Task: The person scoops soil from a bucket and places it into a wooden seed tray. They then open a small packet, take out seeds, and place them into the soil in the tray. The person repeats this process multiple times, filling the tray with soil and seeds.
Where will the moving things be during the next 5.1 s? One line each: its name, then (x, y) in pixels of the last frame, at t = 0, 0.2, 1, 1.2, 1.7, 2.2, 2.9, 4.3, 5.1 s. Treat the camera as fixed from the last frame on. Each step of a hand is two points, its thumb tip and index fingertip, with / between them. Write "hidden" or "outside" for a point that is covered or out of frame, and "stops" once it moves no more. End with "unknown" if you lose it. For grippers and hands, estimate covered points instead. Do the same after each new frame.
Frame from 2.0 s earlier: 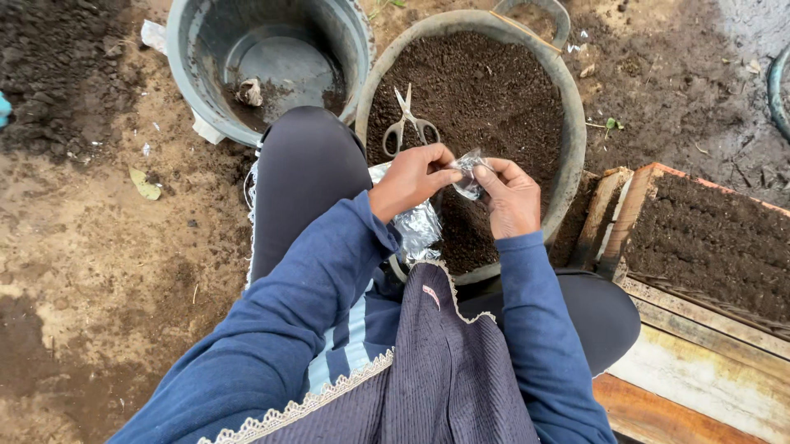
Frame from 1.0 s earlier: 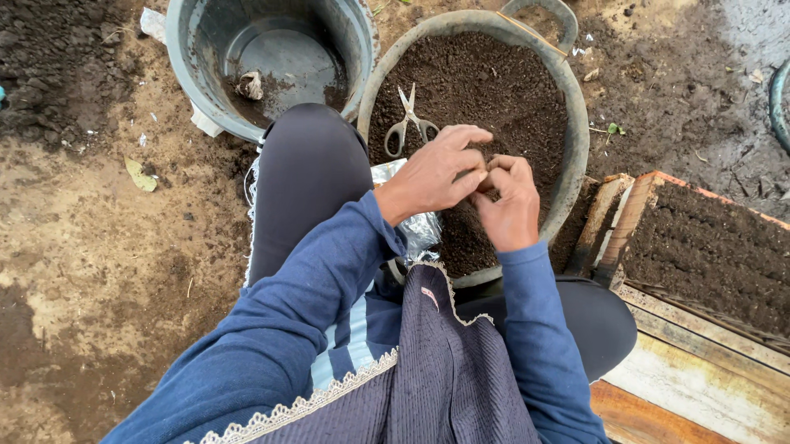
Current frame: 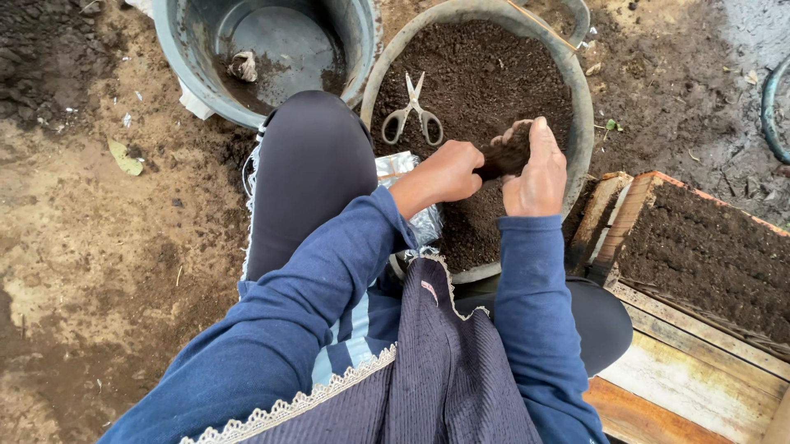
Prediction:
small clear plastic seedling bag: (485, 166) (486, 167) (489, 172) (485, 177) (507, 181) (682, 260) outside hidden hidden
left hand: (476, 176)/(464, 179) (477, 175)/(473, 183) (489, 189)/(487, 167) (493, 198)/(497, 171) (509, 201)/(505, 187) (615, 249)/(644, 228) (714, 324)/(743, 338) (498, 150)/(506, 124) (456, 186)/(452, 176)
right hand: (546, 123)/(519, 129) (529, 130)/(507, 139) (470, 187)/(481, 176) (556, 140)/(543, 151) (522, 157)/(519, 159) (668, 271)/(692, 253) outside (778, 338)/(756, 337) (549, 210)/(557, 196)

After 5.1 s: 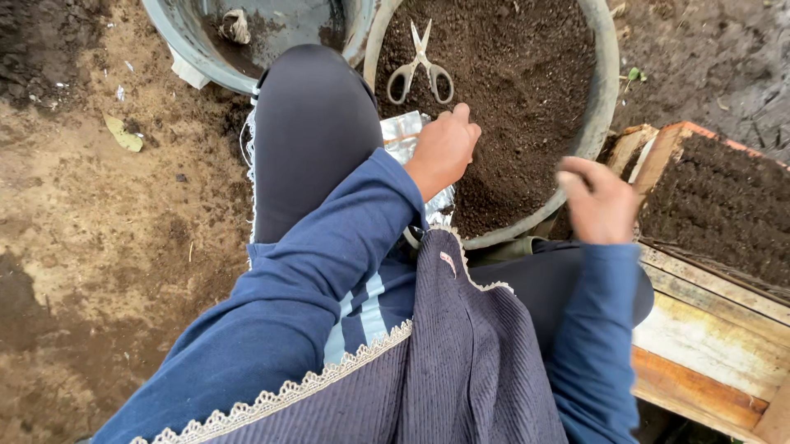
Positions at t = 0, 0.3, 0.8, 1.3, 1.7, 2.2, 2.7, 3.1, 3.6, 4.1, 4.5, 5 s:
small clear plastic seedling bag: hidden (489, 148) (506, 146) (474, 160) (500, 158) (512, 157) (510, 151) (498, 151) (505, 164) (567, 186) (654, 252) (626, 250)
left hand: (466, 152)/(461, 141) (496, 128)/(493, 118) (515, 128)/(511, 134) (474, 145)/(467, 154) (486, 151)/(488, 160) (502, 166)/(492, 173) (502, 162)/(512, 137) (505, 175)/(508, 153) (515, 185)/(519, 161) (549, 197)/(565, 164) (615, 248)/(631, 252) (515, 141)/(513, 139)
right hand: (565, 173)/(574, 157) (499, 147)/(511, 129) (515, 136)/(522, 130) (475, 197)/(504, 144) (502, 165)/(504, 141) (551, 117)/(536, 118) (520, 172)/(518, 156) (512, 146)/(514, 141) (561, 113)/(550, 146) (567, 200)/(579, 176) (645, 254)/(649, 245) (635, 241)/(636, 254)

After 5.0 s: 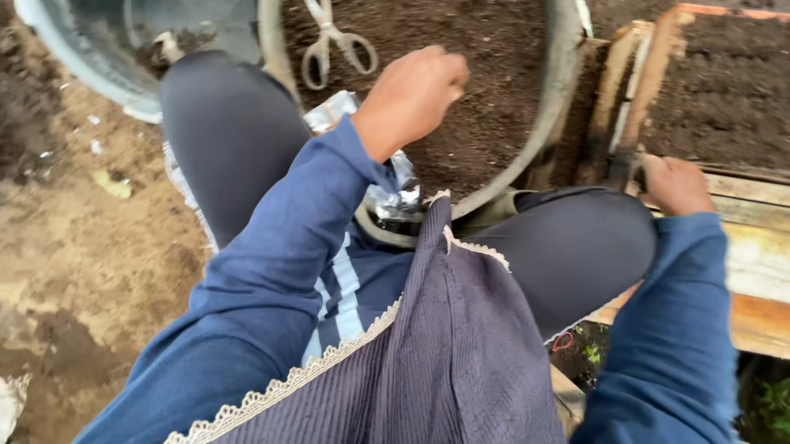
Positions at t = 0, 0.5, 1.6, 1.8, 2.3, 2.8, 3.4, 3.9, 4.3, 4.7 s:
small clear plastic seedling bag: hidden (403, 150) (423, 132) (417, 129) (431, 99) (448, 97) (447, 93) (463, 107) (449, 112) (517, 133)
left hand: (457, 94)/(456, 92) (394, 124)/(390, 115) (423, 98)/(422, 101) (401, 108)/(395, 117) (413, 102)/(401, 112) (440, 110)/(434, 120) (451, 122)/(448, 105) (474, 132)/(475, 98) (473, 134)/(473, 111) (508, 164)/(516, 129)
right hand: (646, 164)/(652, 177) (449, 137)/(451, 113) (419, 119)/(432, 115) (405, 135)/(414, 129) (439, 77)/(445, 71) (473, 35)/(453, 54) (472, 105)/(466, 62) (526, 16)/(503, 52) (462, 72)/(446, 109) (515, 143)/(522, 111)

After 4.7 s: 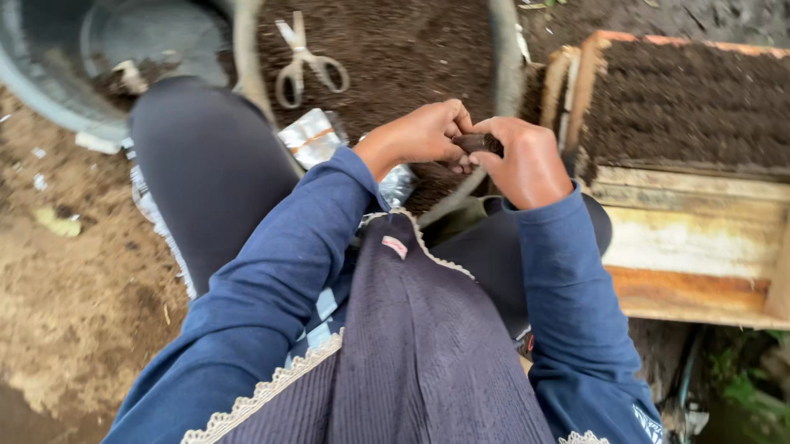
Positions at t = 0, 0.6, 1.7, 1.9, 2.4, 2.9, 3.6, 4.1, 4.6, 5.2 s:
small clear plastic seedling bag: (476, 144) (583, 169) hidden hidden hidden hidden hidden hidden hidden hidden
small clear plastic seedling bag: hidden hidden (403, 141) (405, 133) (416, 123) (404, 111) (397, 108) (410, 104) (404, 98) (418, 124)
left hand: (472, 172)/(474, 142) (539, 160)/(559, 159) (406, 131)/(397, 126) (405, 132)/(399, 128) (415, 131)/(408, 124) (397, 112)/(392, 119) (385, 108)/(383, 121) (404, 118)/(401, 124) (416, 126)/(409, 117) (436, 145)/(433, 124)
right hand: (476, 152)/(479, 124) (587, 172)/(590, 180) (406, 133)/(411, 115) (404, 132)/(412, 111) (423, 112)/(427, 103) (393, 127)/(403, 125) (424, 58)/(416, 64) (414, 85)/(401, 84) (425, 117)/(423, 78) (460, 35)/(449, 74)

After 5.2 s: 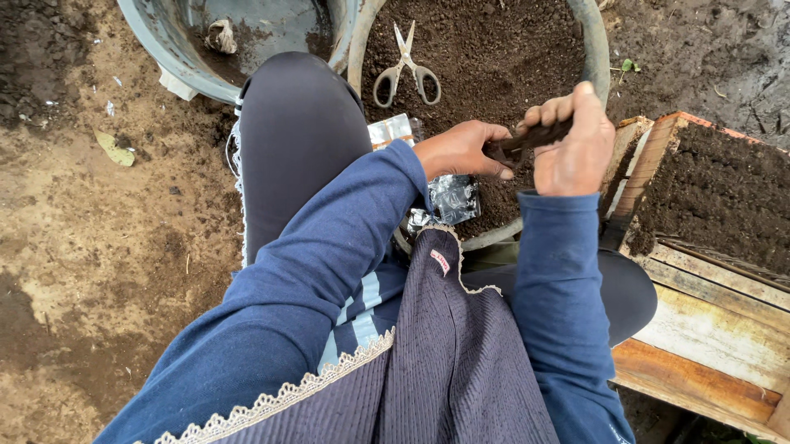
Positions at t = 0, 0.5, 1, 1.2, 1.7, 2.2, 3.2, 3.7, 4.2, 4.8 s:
small clear plastic seedling bag: (500, 152) (525, 164) (684, 255) (643, 247) hidden hidden hidden hidden hidden hidden
small clear plastic seedling bag: hidden hidden hidden hidden (447, 190) (458, 167) (468, 152) (470, 110) (493, 134) (497, 135)
left hand: (512, 176)/(513, 155) (519, 185)/(520, 160) (605, 237)/(627, 246) (603, 236)/(626, 244) (443, 176)/(444, 156) (465, 152)/(455, 155) (464, 140)/(449, 147) (452, 113)/(449, 127) (483, 137)/(472, 147) (492, 130)/(506, 114)
right hand: (586, 84)/(563, 117) (511, 178)/(530, 135) (671, 251)/(686, 245) (642, 246)/(647, 247) (642, 198)/(650, 190) (474, 157)/(473, 152) (460, 158)/(473, 157) (462, 111)/(471, 94) (564, 72)/(532, 78) (502, 151)/(498, 137)

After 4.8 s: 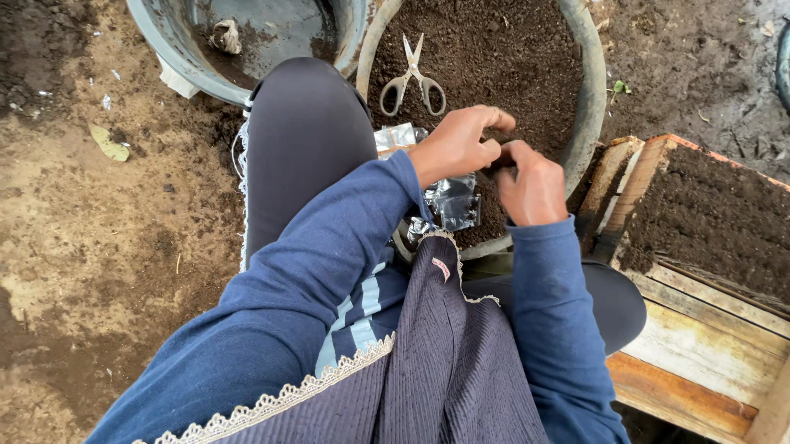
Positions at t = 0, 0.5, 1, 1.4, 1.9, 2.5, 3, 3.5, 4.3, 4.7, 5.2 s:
small clear plastic seedling bag: (501, 150) (496, 152) (501, 166) (529, 195) (663, 276) hidden hidden hidden hidden hidden hidden
small clear plastic seedling bag: hidden hidden (459, 139) (459, 139) (459, 139) (462, 153) (511, 148) (510, 143) (493, 149) (498, 147) (505, 157)
left hand: (497, 146)/(511, 131) (500, 171)/(491, 159) (509, 192)/(511, 166) (517, 212)/(522, 187) (611, 261)/(620, 267) (450, 134)/(449, 130) (490, 158)/(492, 135) (511, 130)/(517, 132) (478, 141)/(475, 160) (489, 152)/(478, 163) (496, 140)/(513, 125)
right hand: (505, 166)/(501, 152) (485, 173)/(494, 166) (571, 118)/(554, 146) (529, 203)/(541, 171) (662, 274)/(672, 268) (641, 223)/(657, 223) (512, 146)/(525, 127) (504, 150)/(518, 151) (523, 116)/(516, 117) (552, 101)/(528, 109) (510, 174)/(507, 159)

